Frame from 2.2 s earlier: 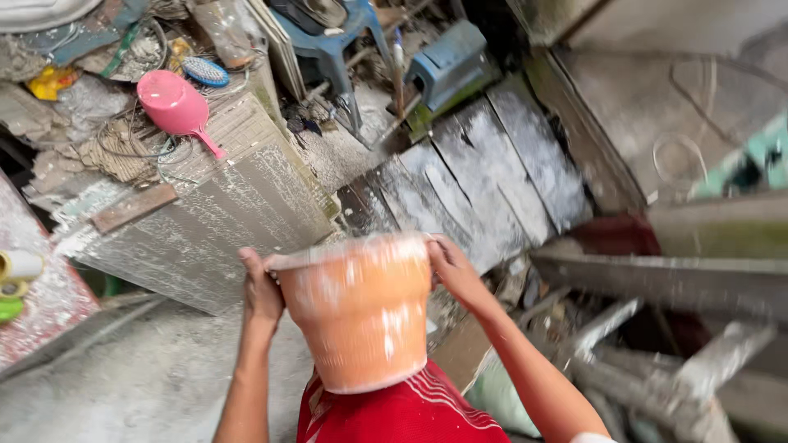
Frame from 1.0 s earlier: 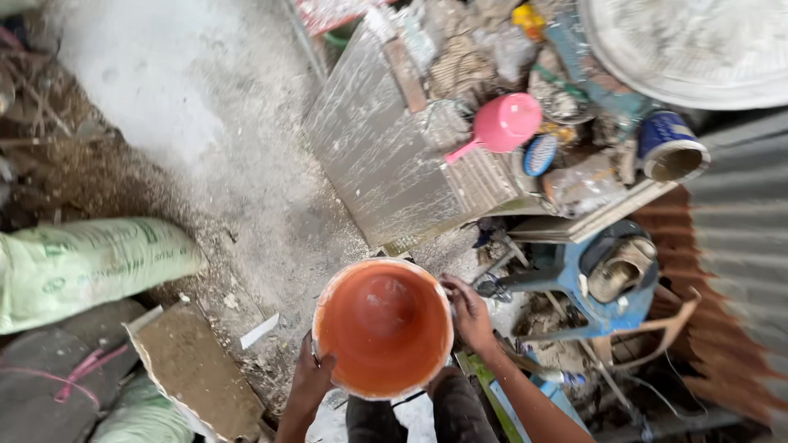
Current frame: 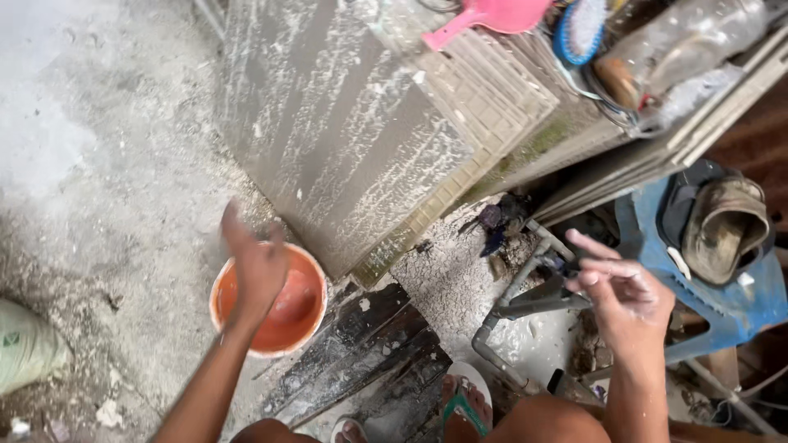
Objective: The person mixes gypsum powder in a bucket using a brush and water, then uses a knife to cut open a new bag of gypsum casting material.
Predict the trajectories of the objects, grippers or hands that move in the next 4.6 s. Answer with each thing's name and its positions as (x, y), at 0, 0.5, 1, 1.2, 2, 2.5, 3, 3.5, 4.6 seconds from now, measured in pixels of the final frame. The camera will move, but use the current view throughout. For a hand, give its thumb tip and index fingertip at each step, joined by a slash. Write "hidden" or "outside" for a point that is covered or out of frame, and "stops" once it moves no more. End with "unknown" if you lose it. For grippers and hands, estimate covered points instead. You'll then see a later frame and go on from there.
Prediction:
pink plastic water dipper: (505, 12) (491, 9) (440, 267) (485, 257) (476, 257) stops
chrome faucet handle: (582, 279) (582, 279) (573, 274) (577, 276) (567, 265) stops
left hand: (276, 236)/(243, 215) (460, 32)/outside (435, 320)/(429, 311) (475, 302)/(472, 300) (474, 301)/(466, 309) (470, 303)/(462, 310) (471, 300)/(464, 303) stops
right hand: (583, 281)/(583, 271) (569, 303)/(557, 275) (553, 283)/(572, 265) (552, 272)/(576, 275) (558, 266)/(583, 278) (565, 263)/(582, 271) (586, 263)/(576, 241) (590, 267)/(565, 247) (592, 269)/(564, 252)

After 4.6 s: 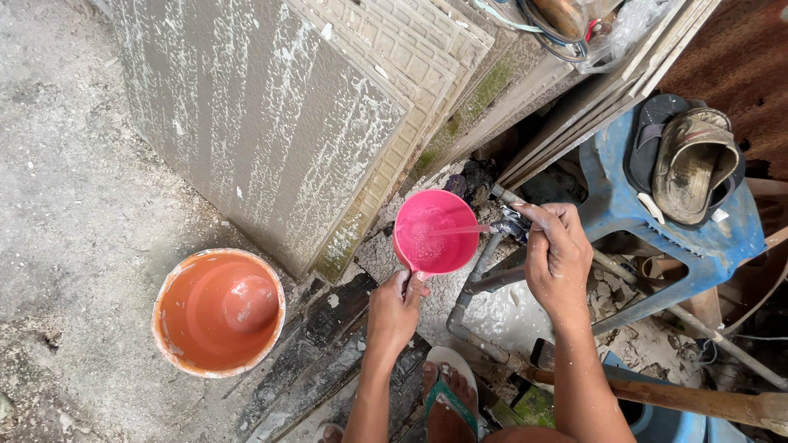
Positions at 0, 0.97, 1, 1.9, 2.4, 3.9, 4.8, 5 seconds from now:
left hand: (423, 282)/(424, 289) (423, 280)/(427, 296) (423, 280)/(427, 297) (423, 283)/(422, 302) (423, 280)/(418, 302) (419, 283)/(416, 305) (424, 288)/(422, 305) (425, 289)/(423, 306)

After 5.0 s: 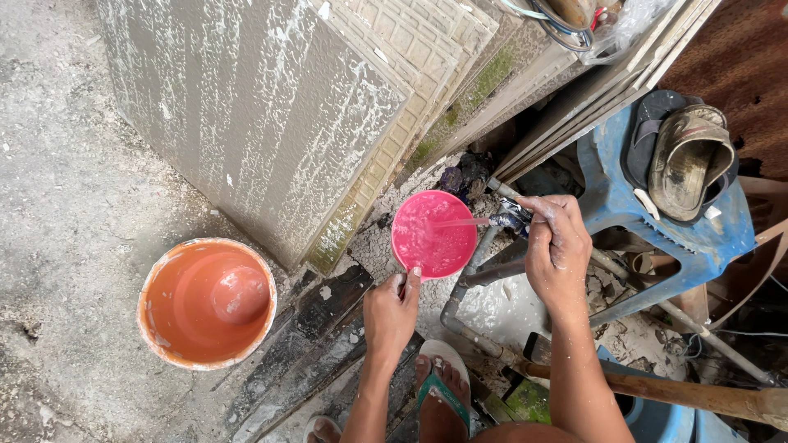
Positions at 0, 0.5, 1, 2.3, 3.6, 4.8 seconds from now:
pink plastic water dipper: (435, 235) (435, 236) (439, 237) (445, 240) (216, 317) (187, 322)
chrome faucet handle: (522, 220) (521, 220) (523, 221) (531, 239) (563, 241) (563, 241)
left hand: (420, 282)/(418, 299) (422, 283)/(419, 304) (425, 285)/(422, 305) (429, 285)/(424, 314) (236, 355)/(242, 370) (236, 364)/(229, 364)
right hand: (550, 218)/(521, 204) (549, 220)/(521, 205) (549, 220)/(520, 207) (543, 233)/(521, 249) (279, 296)/(269, 293) (312, 284)/(304, 279)

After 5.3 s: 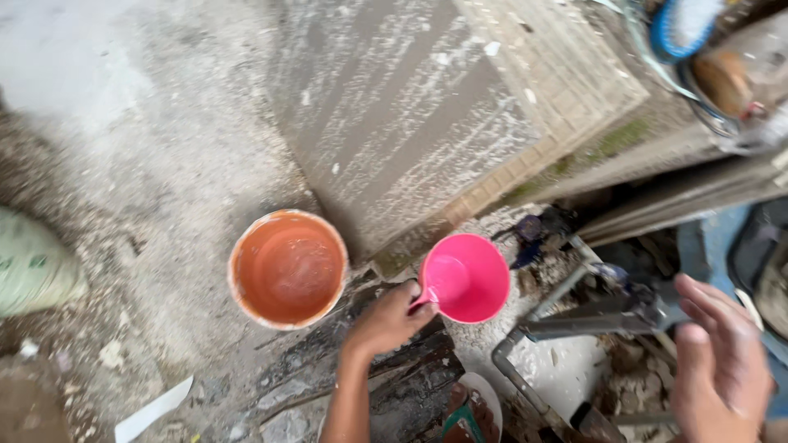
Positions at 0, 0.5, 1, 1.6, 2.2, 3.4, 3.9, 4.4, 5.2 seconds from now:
pink plastic water dipper: (465, 278) (554, 272) (529, 258) (528, 256) (528, 258) (537, 268) (534, 268) stops
chrome faucet handle: (653, 305) (632, 295) (619, 280) (621, 279) (617, 270) (618, 270) (620, 269) (621, 267) (619, 277)
left hand: (436, 315)/(426, 319) (533, 325)/(515, 321) (514, 308)/(501, 309) (511, 304)/(500, 308) (506, 295)/(498, 300) (509, 305)/(496, 322) (506, 305)/(493, 323) (501, 303)/(490, 322) (500, 304)/(486, 323)
right hand: (686, 338)/(683, 301) (601, 285)/(636, 290) (607, 264)/(642, 287) (625, 266)/(640, 286) (650, 278)/(620, 251) (651, 279)/(619, 256) (652, 280)/(620, 256) (653, 279)/(620, 256) (642, 282)/(607, 271)

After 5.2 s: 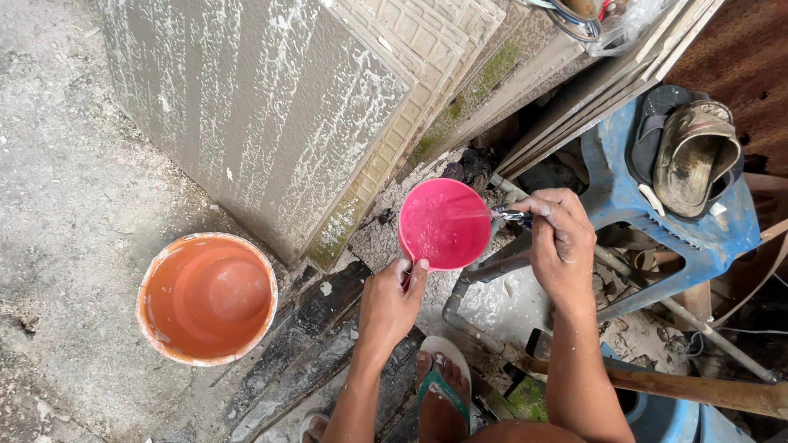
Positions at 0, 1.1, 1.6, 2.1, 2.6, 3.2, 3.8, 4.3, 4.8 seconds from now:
pink plastic water dipper: (445, 225) (448, 228) (422, 231) (233, 279) (88, 361) (69, 362) (168, 5) outside outside
chrome faucet handle: (523, 217) (527, 225) (547, 242) (547, 242) (547, 242) (547, 242) (547, 242) (547, 242) hidden
left hand: (426, 273)/(420, 295) (428, 275)/(422, 296) (408, 287)/(399, 305) (274, 342)/(275, 347) (166, 383)/(172, 393) (165, 381)/(156, 383) (197, 125)/(185, 60) unknown
right hand: (547, 214)/(513, 212) (547, 219)/(518, 228) (563, 233)/(537, 248) (343, 263)/(338, 264) (264, 317)/(250, 304) (274, 304)/(265, 284) (338, 311)/(331, 297) (345, 314)/(336, 307) (235, 270)/(249, 253)

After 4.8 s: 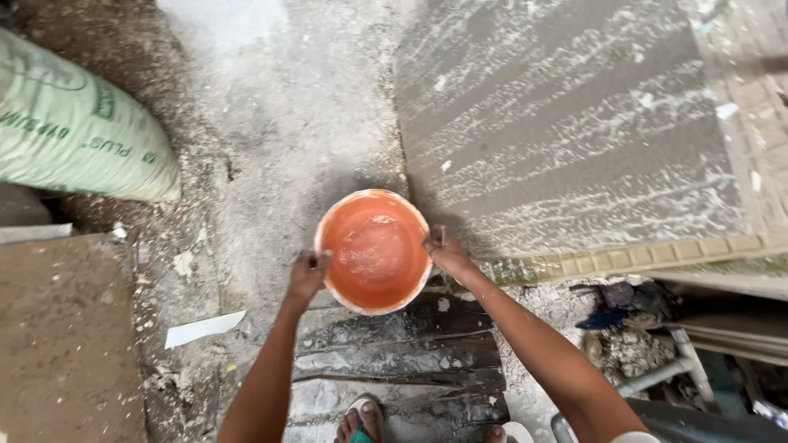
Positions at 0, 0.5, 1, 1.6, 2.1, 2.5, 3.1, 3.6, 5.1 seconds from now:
orange plastic bucket: (373, 251) (384, 304) hidden hidden hidden outside outside outside outside
left hand: (333, 251)/(325, 260) (326, 322)/(315, 338) unknown
right hand: (415, 243)/(425, 235) (447, 280)/(462, 293) unknown

